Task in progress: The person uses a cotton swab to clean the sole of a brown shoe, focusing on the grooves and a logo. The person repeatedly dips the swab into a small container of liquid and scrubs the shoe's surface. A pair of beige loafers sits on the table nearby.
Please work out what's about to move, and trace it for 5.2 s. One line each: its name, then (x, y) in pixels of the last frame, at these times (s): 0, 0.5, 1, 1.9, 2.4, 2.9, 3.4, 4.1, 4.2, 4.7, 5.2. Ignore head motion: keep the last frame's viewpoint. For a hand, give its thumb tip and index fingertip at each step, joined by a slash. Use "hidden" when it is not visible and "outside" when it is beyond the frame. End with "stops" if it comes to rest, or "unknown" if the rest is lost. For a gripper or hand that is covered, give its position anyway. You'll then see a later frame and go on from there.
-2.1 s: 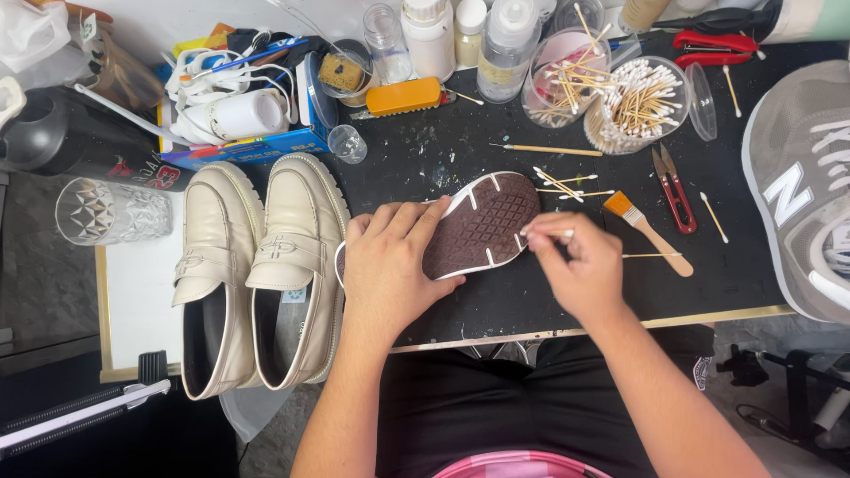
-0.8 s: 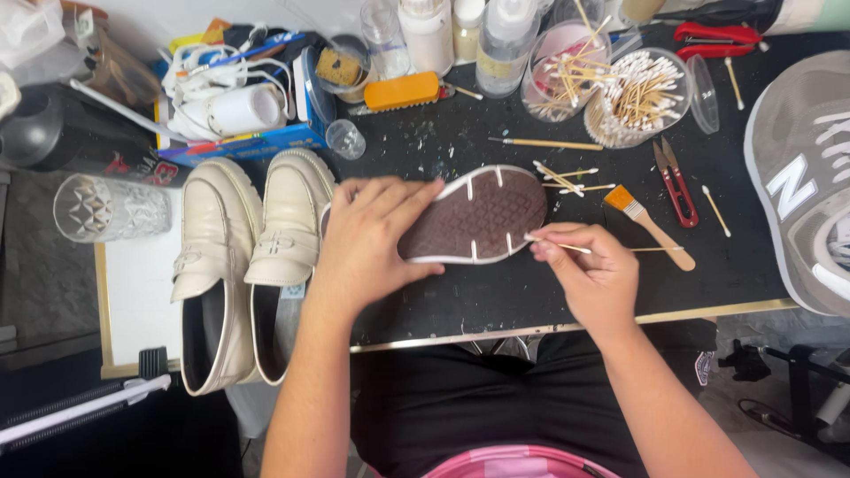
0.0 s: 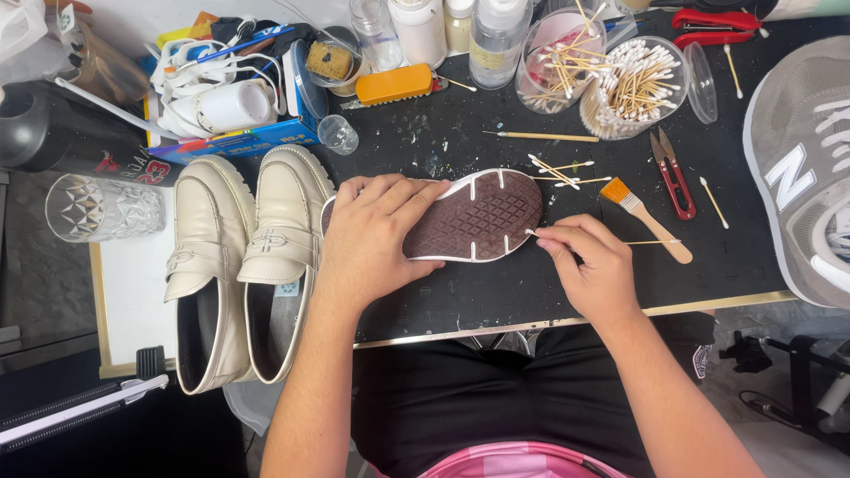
pink sneaker with brown sole: (433, 222) (434, 222) (433, 220) (435, 221) (435, 220) (431, 237) (448, 230) (430, 238) (436, 245) (399, 228) (433, 230)
wooden cotton swab: (547, 238) (546, 237) (549, 241) (549, 230) (549, 227) (566, 221) (571, 233) (543, 248) (540, 262) (545, 230) (562, 73)
left hand: (435, 267)/(445, 181) (435, 267)/(444, 180) (435, 267)/(445, 179) (436, 268)/(446, 180) (435, 270)/(447, 180) (430, 289)/(434, 202) (382, 278)/(327, 228) (440, 259)/(345, 251) (442, 257)/(353, 242) (409, 275)/(355, 182) (455, 270)/(423, 186)
right hand: (542, 240)/(541, 230) (540, 241)/(537, 231) (544, 245)/(542, 233) (549, 235)/(548, 224) (541, 230)/(539, 219) (560, 220)/(560, 214) (561, 233)/(564, 226) (546, 245)/(541, 247) (540, 259)/(533, 261) (537, 232)/(541, 226) (574, 58)/(588, 40)

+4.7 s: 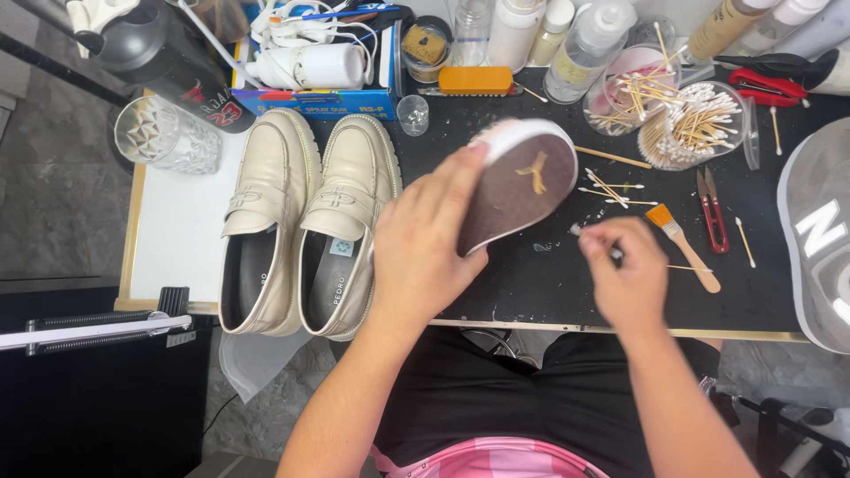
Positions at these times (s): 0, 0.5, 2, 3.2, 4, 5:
pink sneaker with brown sole: (489, 202) (506, 215) (508, 223) (512, 210) (498, 210) (498, 207)
wooden cotton swab: (594, 240) (648, 100) hidden hidden hidden hidden
wooden cotton swab: hidden hidden (637, 200) (621, 213) (673, 138) (667, 30)
left hand: (476, 252)/(473, 146) (512, 258)/(513, 170) (507, 265)/(528, 171) (515, 247)/(523, 164) (533, 242)/(491, 173) (533, 244)/(489, 175)
right hand: (586, 241)/(590, 237) (662, 89)/(680, 75) (642, 209)/(639, 201) (636, 208)/(625, 217) (671, 139)/(684, 134) (651, 29)/(670, 36)

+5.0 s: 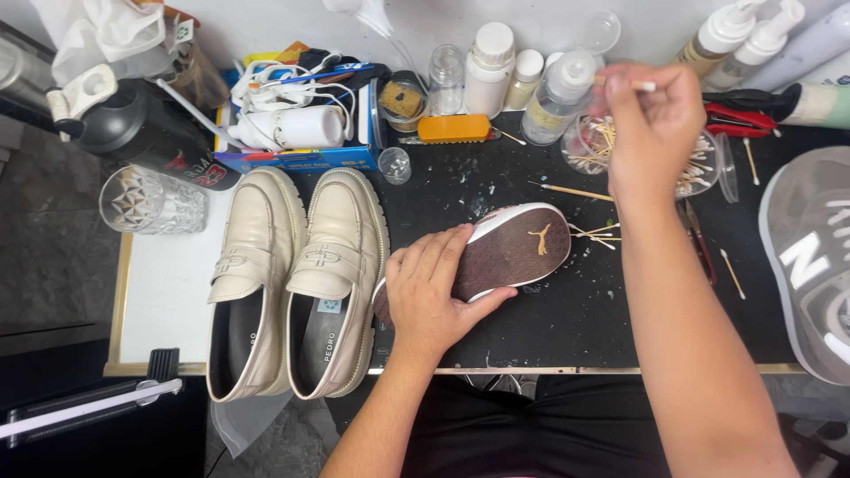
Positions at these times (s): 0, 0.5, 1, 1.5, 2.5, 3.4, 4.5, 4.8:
wooden cotton swab: (624, 82) (518, 233) (499, 234) (500, 238) (513, 245) stops
right hand: (609, 81)/(627, 87) (512, 236)/(521, 228) (494, 237)/(501, 228) (495, 239)/(500, 230) (509, 245)/(525, 247) stops

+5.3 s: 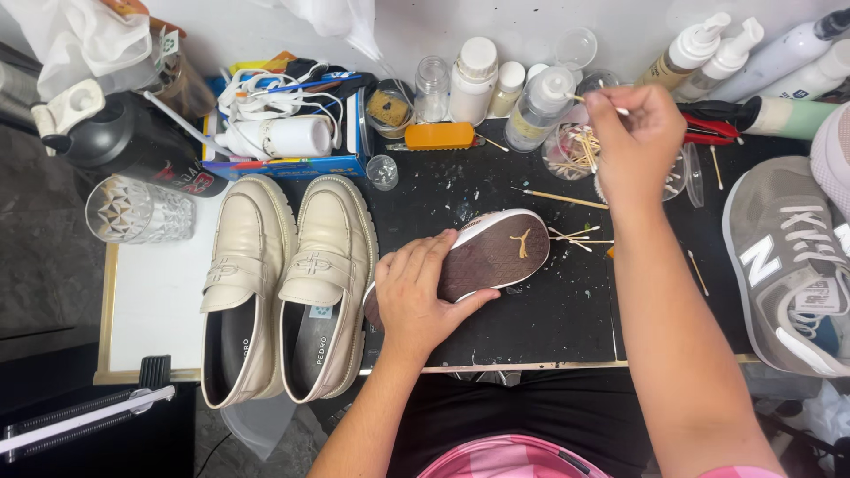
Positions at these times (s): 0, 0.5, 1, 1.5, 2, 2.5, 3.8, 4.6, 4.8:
wooden cotton swab: (600, 105) (564, 160) (493, 233) (485, 241) (488, 241) (502, 257) (495, 245) stops
right hand: (594, 97)/(611, 104) (555, 159)/(578, 163) (490, 236)/(491, 226) (487, 248)/(486, 239) (488, 246)/(487, 234) (502, 266)/(500, 255) (505, 259)/(485, 247) (511, 246)/(490, 240) (512, 248)/(489, 240)

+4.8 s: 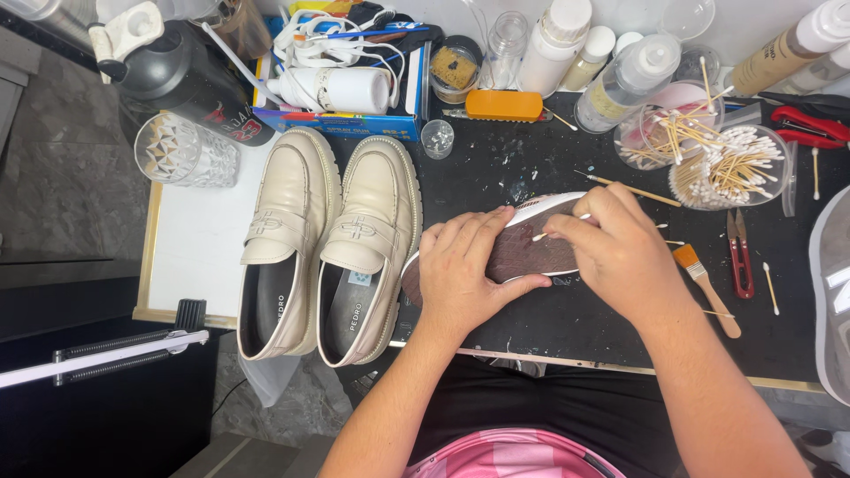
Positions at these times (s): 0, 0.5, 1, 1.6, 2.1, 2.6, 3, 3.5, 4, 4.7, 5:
wooden cotton swab: (560, 227) (560, 251) (548, 251) (550, 247) (558, 248) (555, 241) (571, 252) (555, 256) stops
right hand: (573, 236)/(551, 225) (561, 261)/(561, 249) (549, 259)/(548, 246) (552, 258)/(551, 245) (558, 254)/(560, 244) (556, 247)/(558, 236) (573, 261)/(576, 249) (555, 265)/(554, 252) (551, 266)/(550, 255) (552, 266)/(548, 253) (559, 266)/(558, 252)

